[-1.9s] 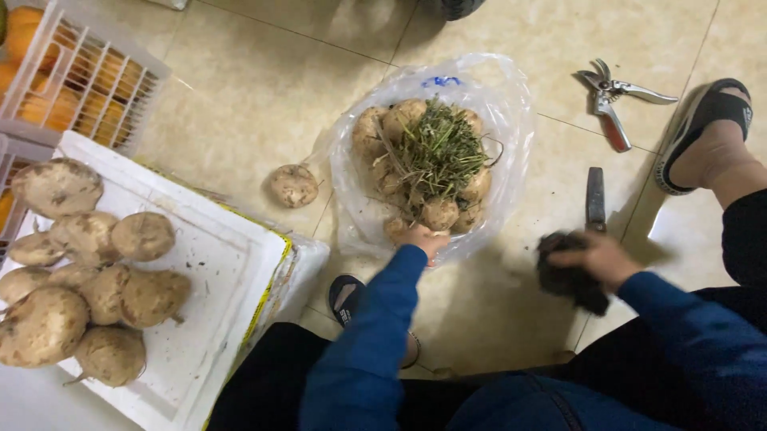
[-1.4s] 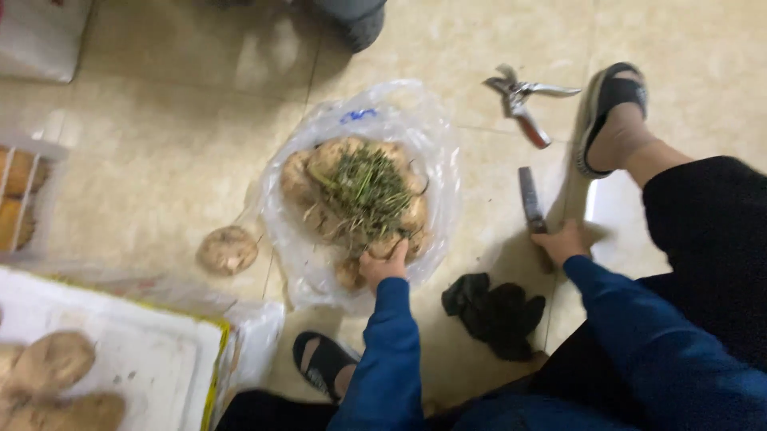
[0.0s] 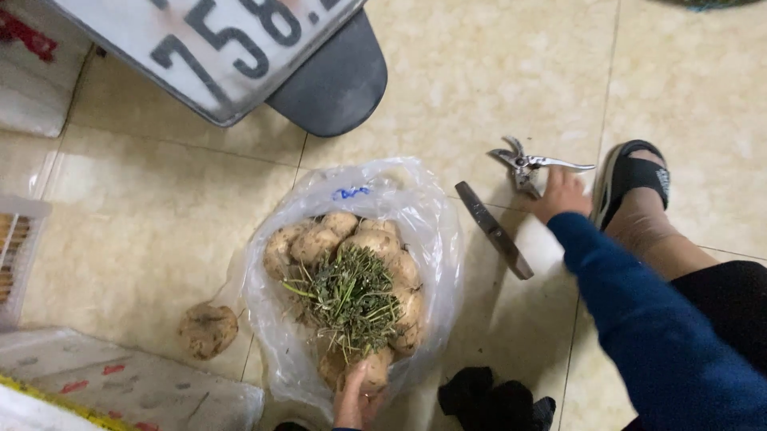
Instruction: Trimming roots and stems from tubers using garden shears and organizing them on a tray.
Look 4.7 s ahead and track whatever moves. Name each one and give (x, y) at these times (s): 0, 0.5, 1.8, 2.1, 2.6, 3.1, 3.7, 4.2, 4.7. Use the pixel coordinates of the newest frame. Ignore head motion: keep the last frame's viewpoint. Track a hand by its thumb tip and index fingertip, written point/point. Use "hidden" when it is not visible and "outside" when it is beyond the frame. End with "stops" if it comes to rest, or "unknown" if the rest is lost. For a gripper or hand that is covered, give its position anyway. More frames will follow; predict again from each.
garden shears with red handle: (525, 168) (539, 199) (388, 362) (386, 362) (404, 420) outside (421, 423) (447, 387) (452, 389)
small round tuber: (369, 369) (342, 387) (321, 395) (321, 396) outside outside outside outside outside
left hand: (360, 368)/(368, 362) (330, 371)/(347, 358) (360, 342)/(342, 332) (353, 341)/(341, 334) (275, 381)/(308, 351) outside/(281, 409) outside/(291, 406) outside/(286, 398) (271, 398)/(314, 365)
right hand: (522, 207)/(552, 169) (536, 211)/(558, 210) (407, 381)/(408, 360) (402, 373)/(402, 357) outside/(424, 413) outside/(459, 387) outside/(433, 369) (454, 416)/(454, 345) (457, 417)/(454, 344)

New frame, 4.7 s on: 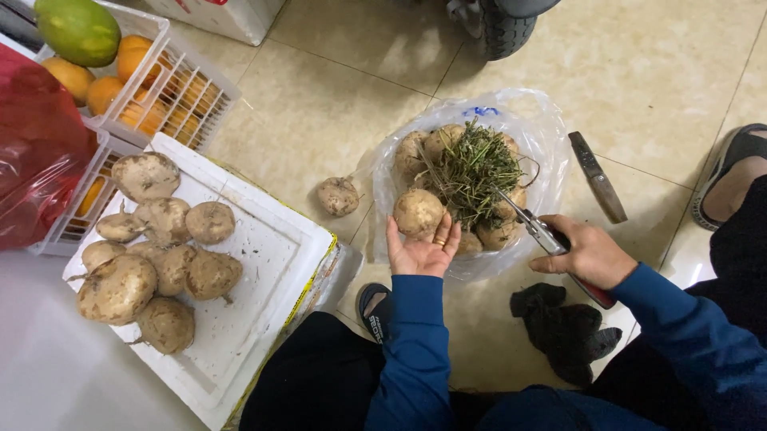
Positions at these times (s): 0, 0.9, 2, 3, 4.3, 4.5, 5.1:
garden shears with red handle: (542, 232) (501, 241) (503, 259) (514, 262) (532, 231) (533, 240) (532, 258)
small round tuber: (418, 212) (438, 214) (415, 208) (404, 210) (176, 314) (223, 314) (209, 308)
left hand: (389, 214)/(418, 213) (416, 211)/(441, 211) (401, 212)/(401, 202) (420, 216)/(367, 197) (166, 316)/(147, 311) (232, 310)/(168, 318) (240, 308)/(190, 308)
right hand: (533, 269)/(540, 222) (496, 282)/(501, 226) (507, 297)/(498, 286) (505, 293)/(505, 258) (534, 262)/(531, 240) (535, 269)/(533, 251) (530, 284)/(529, 259)

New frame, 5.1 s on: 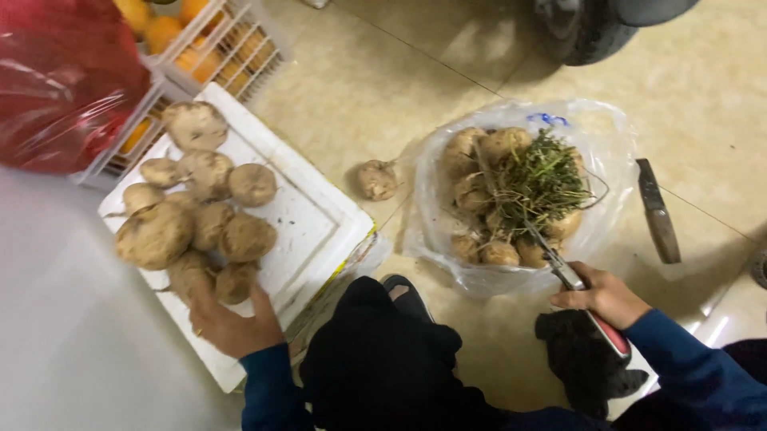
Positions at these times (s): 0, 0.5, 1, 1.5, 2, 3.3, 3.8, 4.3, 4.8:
garden shears with red handle: (566, 275) (536, 295) (547, 308) (594, 276) (604, 278) (546, 263) (544, 265) (555, 270) (541, 260)
round tan tuber: (563, 223) (563, 223) (563, 223) (537, 204) (515, 234) (478, 259) (476, 257) (463, 276) (496, 274)
left hand: (258, 282)/(209, 277) (445, 218)/(443, 200) (480, 231)/(482, 223) (587, 222)/(571, 210) (503, 242)/(503, 253) (437, 261)/(447, 271) (438, 259)/(441, 268) (421, 255)/(434, 264) (448, 234)/(465, 250)
right hand: (559, 303)/(561, 275) (530, 328)/(540, 287) (543, 335)/(567, 308) (588, 309)/(607, 286) (589, 309)/(608, 281) (553, 291)/(552, 273) (552, 287)/(549, 273) (553, 299)/(551, 272) (542, 275)/(519, 271)

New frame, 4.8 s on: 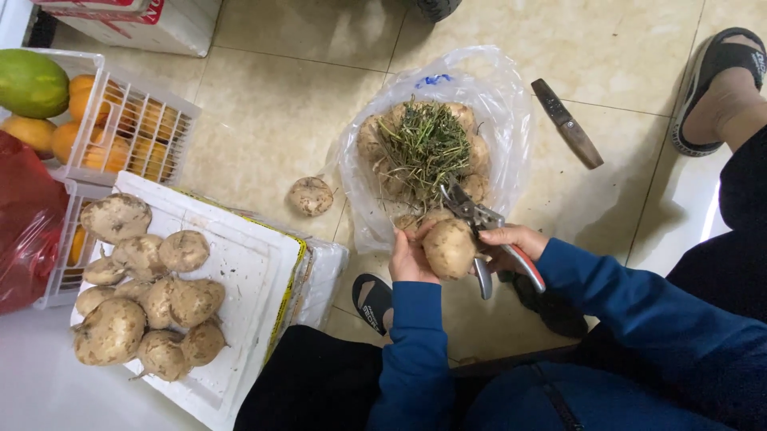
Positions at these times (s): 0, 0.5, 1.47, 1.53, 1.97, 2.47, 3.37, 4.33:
garden shears with red handle: (479, 220) (488, 212) (479, 233) (476, 232) (475, 228) (488, 192) (473, 232) (258, 209)
round tan tuber: (449, 248) (448, 237) (441, 256) (440, 258) (440, 254) (293, 204) (254, 259) (254, 259)
left hand: (391, 229)/(410, 237) (440, 224)/(418, 218) (461, 267)/(427, 219) (458, 267)/(426, 218) (456, 261)/(425, 218) (309, 204)/(279, 191) (222, 229)/(220, 225) (205, 225)/(208, 225)
right hand: (481, 234)/(467, 238) (490, 238)/(475, 231) (483, 268)/(472, 229) (482, 267)/(472, 232) (480, 257)/(468, 225) (487, 220)/(482, 204) (479, 262)/(467, 226) (280, 202)/(245, 190)

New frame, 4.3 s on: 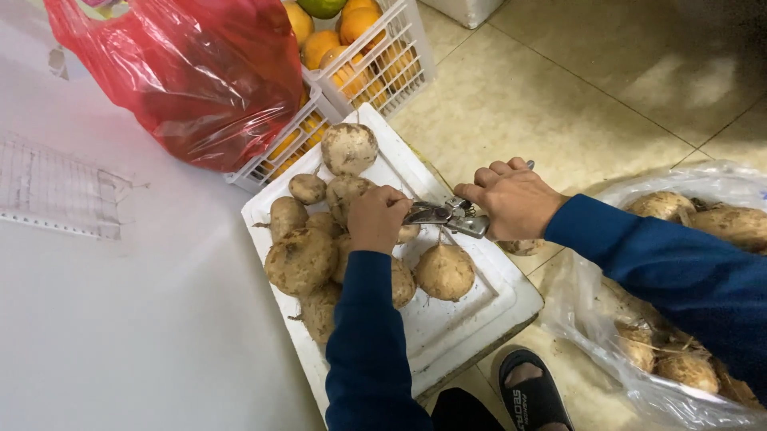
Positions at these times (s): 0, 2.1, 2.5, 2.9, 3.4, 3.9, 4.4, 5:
garden shears with red handle: (461, 218) (628, 165) (456, 127) (397, 131) (381, 132) (377, 134) (436, 97) outside
thin root strand: hidden (349, 130) (349, 130) (349, 130) (349, 130) hidden hidden (674, 300)
left hand: (406, 204)/(403, 204) (367, 155)/(341, 140) (360, 163)/(340, 152) (363, 167)/(349, 149) (350, 160)/(349, 152) (353, 103)/(348, 106) (307, 69)/(313, 84) (688, 305)/(686, 307)
right hand: (492, 226)/(461, 191) (627, 209)/(603, 146) (476, 153)/(459, 128) (421, 146)/(407, 135) (404, 143)/(388, 134) (397, 143)/(385, 130) (451, 125)/(442, 95) outside

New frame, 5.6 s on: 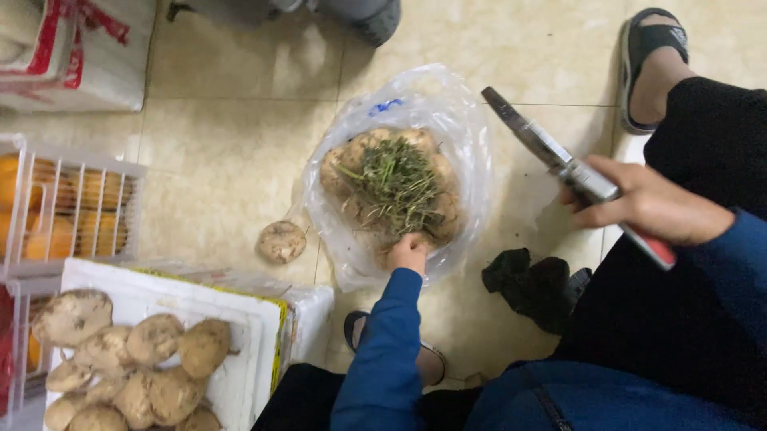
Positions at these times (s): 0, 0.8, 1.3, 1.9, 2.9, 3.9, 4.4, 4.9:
garden shears with red handle: (587, 184) (465, 225) (455, 224) (454, 225) (500, 198) (500, 206) (509, 305) (454, 288)
large tan tuber: (441, 225) (441, 225) (441, 225) (441, 225) (432, 229) (405, 278) (349, 290) (346, 284)
left hand: (424, 245)/(417, 239) (435, 238)/(425, 231) (416, 246)/(413, 246) (438, 239)/(416, 238) (433, 232)/(426, 231) (389, 294)/(386, 298) (326, 319)/(329, 312) (319, 313)/(323, 315)
right hand: (582, 224)/(565, 192) (491, 229)/(475, 204) (475, 220)/(464, 206) (477, 222)/(464, 206) (518, 220)/(512, 187) (522, 237)/(513, 199) (537, 344)/(494, 302) (460, 325)/(445, 310)

